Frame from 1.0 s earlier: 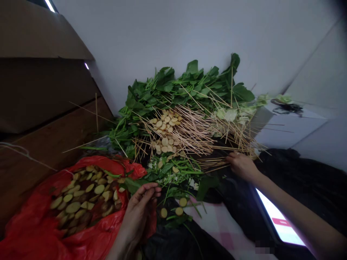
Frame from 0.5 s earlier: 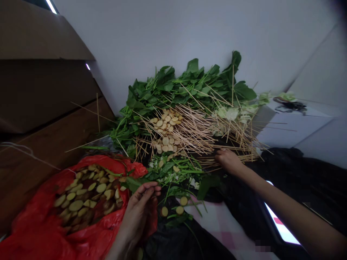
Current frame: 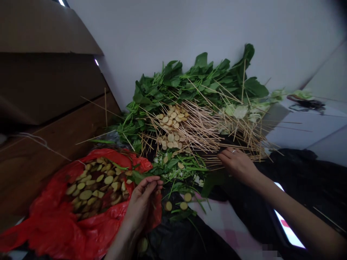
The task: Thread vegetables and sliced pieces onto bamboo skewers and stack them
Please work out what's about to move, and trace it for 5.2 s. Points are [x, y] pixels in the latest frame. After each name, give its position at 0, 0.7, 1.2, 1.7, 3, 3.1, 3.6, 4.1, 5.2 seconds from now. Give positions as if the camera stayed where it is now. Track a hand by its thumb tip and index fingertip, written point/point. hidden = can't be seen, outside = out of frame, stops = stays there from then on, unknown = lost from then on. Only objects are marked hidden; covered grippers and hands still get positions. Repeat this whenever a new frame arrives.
bamboo skewer: [217, 154] [194, 164] [230, 185] [208, 192] [203, 196] [203, 198] [194, 203] [190, 202] [173, 200]
round potato slice: [188, 197] [189, 196] [173, 181] [160, 175] [158, 178] [158, 178] [160, 180] hidden [154, 184]
left hand: [159, 183]/[158, 179] [189, 199]/[189, 198] [175, 185]/[173, 178] [158, 178]/[156, 171] [156, 176]/[164, 174] [156, 177]/[164, 177] [159, 179]/[167, 181] unknown
right hand: [223, 159]/[220, 161] [196, 168]/[191, 164] [195, 172]/[188, 165] [187, 187]/[176, 178] [184, 190]/[173, 181] [184, 193]/[173, 184] [181, 198]/[171, 192] [177, 192]/[171, 197] [174, 199]/[171, 211]

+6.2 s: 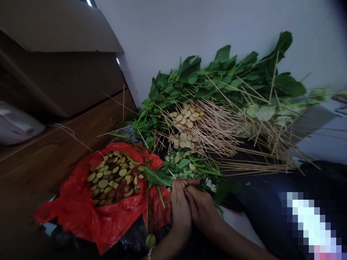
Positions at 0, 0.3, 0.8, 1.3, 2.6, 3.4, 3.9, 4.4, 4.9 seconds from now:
bamboo skewer: [191, 198] [196, 180] [195, 183] [194, 183] [185, 195] [183, 196] [183, 196] [183, 197] [182, 200]
round potato slice: [182, 184] [190, 172] [189, 174] [188, 175] [178, 188] [177, 191] [176, 191] [177, 192] [176, 194]
round potato slice: [178, 207] [178, 207] [178, 204] [161, 184] [157, 186] hidden hidden hidden hidden
round potato slice: [194, 210] [194, 210] [194, 210] [194, 210] [160, 174] [160, 177] [159, 177] [163, 178] hidden
left hand: [181, 180]/[193, 182] [170, 181]/[172, 179] [179, 209]/[179, 204] [164, 182]/[164, 178] [160, 174]/[161, 168] [161, 176]/[163, 169] [159, 172]/[164, 173] [162, 173]/[169, 175] [164, 176]/[170, 178]
right hand: [188, 193]/[184, 201] [197, 181]/[193, 186] [195, 182]/[192, 189] [193, 184]/[190, 190] [187, 197]/[180, 199] [186, 199]/[180, 205] [185, 199]/[180, 207] [185, 201]/[180, 208] [183, 201]/[181, 213]

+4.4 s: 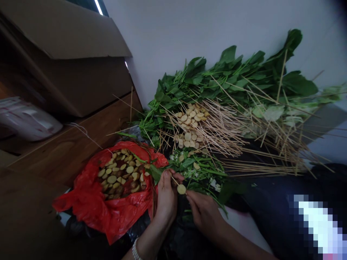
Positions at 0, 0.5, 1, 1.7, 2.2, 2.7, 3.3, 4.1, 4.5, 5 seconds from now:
bamboo skewer: [187, 194] [186, 197] [186, 199] [189, 194] [189, 194] [189, 195] [188, 198] [185, 202] stops
round potato slice: [181, 189] [180, 191] [180, 193] [184, 187] [183, 188] [183, 188] [181, 193] [178, 196] stops
round potato slice: hidden hidden hidden hidden [144, 208] [150, 197] [156, 185] hidden hidden hidden
round potato slice: [169, 174] hidden hidden [179, 180] [179, 181] [179, 181] [175, 186] [173, 190] stops
round potato slice: [156, 235] [156, 235] [156, 235] [156, 235] [156, 235] [156, 237] [160, 177] [163, 177] [166, 179] hidden
left hand: [167, 170]/[174, 173] [169, 173]/[174, 175] [169, 171]/[176, 179] [172, 173]/[185, 177] [158, 211]/[155, 211] [156, 237]/[155, 238] [160, 177]/[162, 171] [164, 176]/[166, 170] [167, 177]/[167, 173] [165, 172]/[169, 179]
right hand: [189, 197]/[184, 205] [188, 198]/[185, 209] [185, 200]/[185, 211] [188, 194]/[186, 204] [188, 195]/[186, 203] [188, 195]/[186, 204] [187, 200]/[186, 210] [184, 203]/[184, 213] [184, 204]/[184, 215] [184, 205]/[184, 217]

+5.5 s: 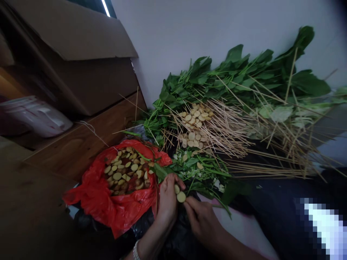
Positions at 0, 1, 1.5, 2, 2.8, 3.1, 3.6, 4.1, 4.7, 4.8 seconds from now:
bamboo skewer: [187, 204] [196, 180] [211, 133] [215, 129] hidden hidden hidden hidden hidden hidden
round potato slice: [181, 196] [181, 163] [197, 123] [199, 117] [199, 117] [199, 117] [199, 117] hidden hidden hidden
round potato slice: hidden [165, 182] [170, 194] [173, 195] [175, 196] [175, 196] [174, 196] hidden hidden hidden
round potato slice: [177, 189] [175, 157] [192, 120] [193, 119] [193, 119] [193, 119] [193, 119] hidden hidden hidden
round potato slice: hidden [169, 150] [187, 117] [189, 116] [189, 116] [189, 116] [189, 116] hidden hidden hidden
bamboo skewer: hidden hidden hidden hidden hidden hidden [246, 164] [246, 167] [202, 175] [179, 170]
left hand: [173, 174]/[179, 181] [158, 167]/[167, 168] [174, 181]/[175, 179] [178, 185]/[176, 180] [181, 188]/[179, 184] stops
right hand: [186, 204]/[186, 215] [211, 197]/[203, 200] [214, 133]/[211, 133] [255, 137]/[251, 136] [270, 178]/[255, 176] [274, 177]/[262, 176] [257, 164]/[254, 167] [260, 169]/[255, 170] [196, 177]/[195, 179] [179, 174]/[178, 174]

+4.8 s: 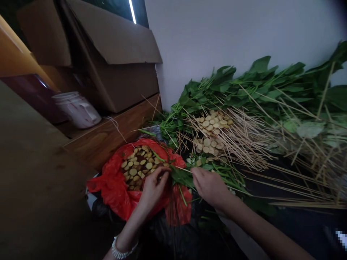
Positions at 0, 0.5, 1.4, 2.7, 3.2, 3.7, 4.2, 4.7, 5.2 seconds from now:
bamboo skewer: [195, 173] [170, 158] [162, 191] [175, 188] [169, 192] [167, 197] [166, 186] [201, 195] [207, 169]
red plastic bag of potato slices: [138, 175] [142, 177] [144, 180] [144, 176] [145, 177] [145, 176] [143, 174] [161, 181] [161, 182]
left hand: [169, 173]/[171, 172] [123, 162]/[116, 158] [126, 161]/[114, 154] [141, 159]/[134, 152] [147, 156]/[141, 151] [144, 154]/[141, 150] [144, 154]/[142, 150] [157, 161]/[156, 154] [167, 168]/[166, 163]
right hand: [195, 177]/[193, 178] [163, 162]/[167, 158] [168, 186]/[164, 187] [181, 182]/[178, 181] [172, 188]/[168, 185] [168, 195]/[168, 191] [172, 184]/[168, 186] [203, 188]/[197, 185] [207, 173]/[203, 171]

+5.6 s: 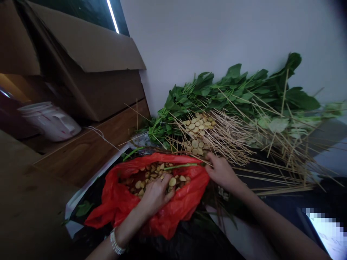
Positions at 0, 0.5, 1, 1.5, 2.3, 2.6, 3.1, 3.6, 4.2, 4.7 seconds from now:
bamboo skewer: [207, 162] [213, 176] [203, 169] [220, 182] [241, 192] [242, 194] [238, 196] [238, 199] [232, 198] [230, 199]
red plastic bag of potato slices: [154, 191] [163, 193] [164, 191] [166, 189] stops
left hand: [173, 188]/[174, 180] [171, 176]/[175, 168] [167, 162]/[171, 158] [184, 175]/[182, 176] [194, 162]/[192, 160] [195, 163]/[194, 162] [196, 163]/[195, 161] [199, 166]/[197, 165] [197, 163]/[197, 165] [199, 165]/[199, 169]
right hand: [208, 166]/[204, 164] [207, 176]/[205, 170] [201, 169]/[195, 167] [208, 177]/[208, 165] [222, 182]/[212, 171] [222, 184]/[212, 173] [220, 184]/[210, 172] [216, 185]/[208, 175] [214, 184]/[207, 177] [214, 187]/[207, 186]

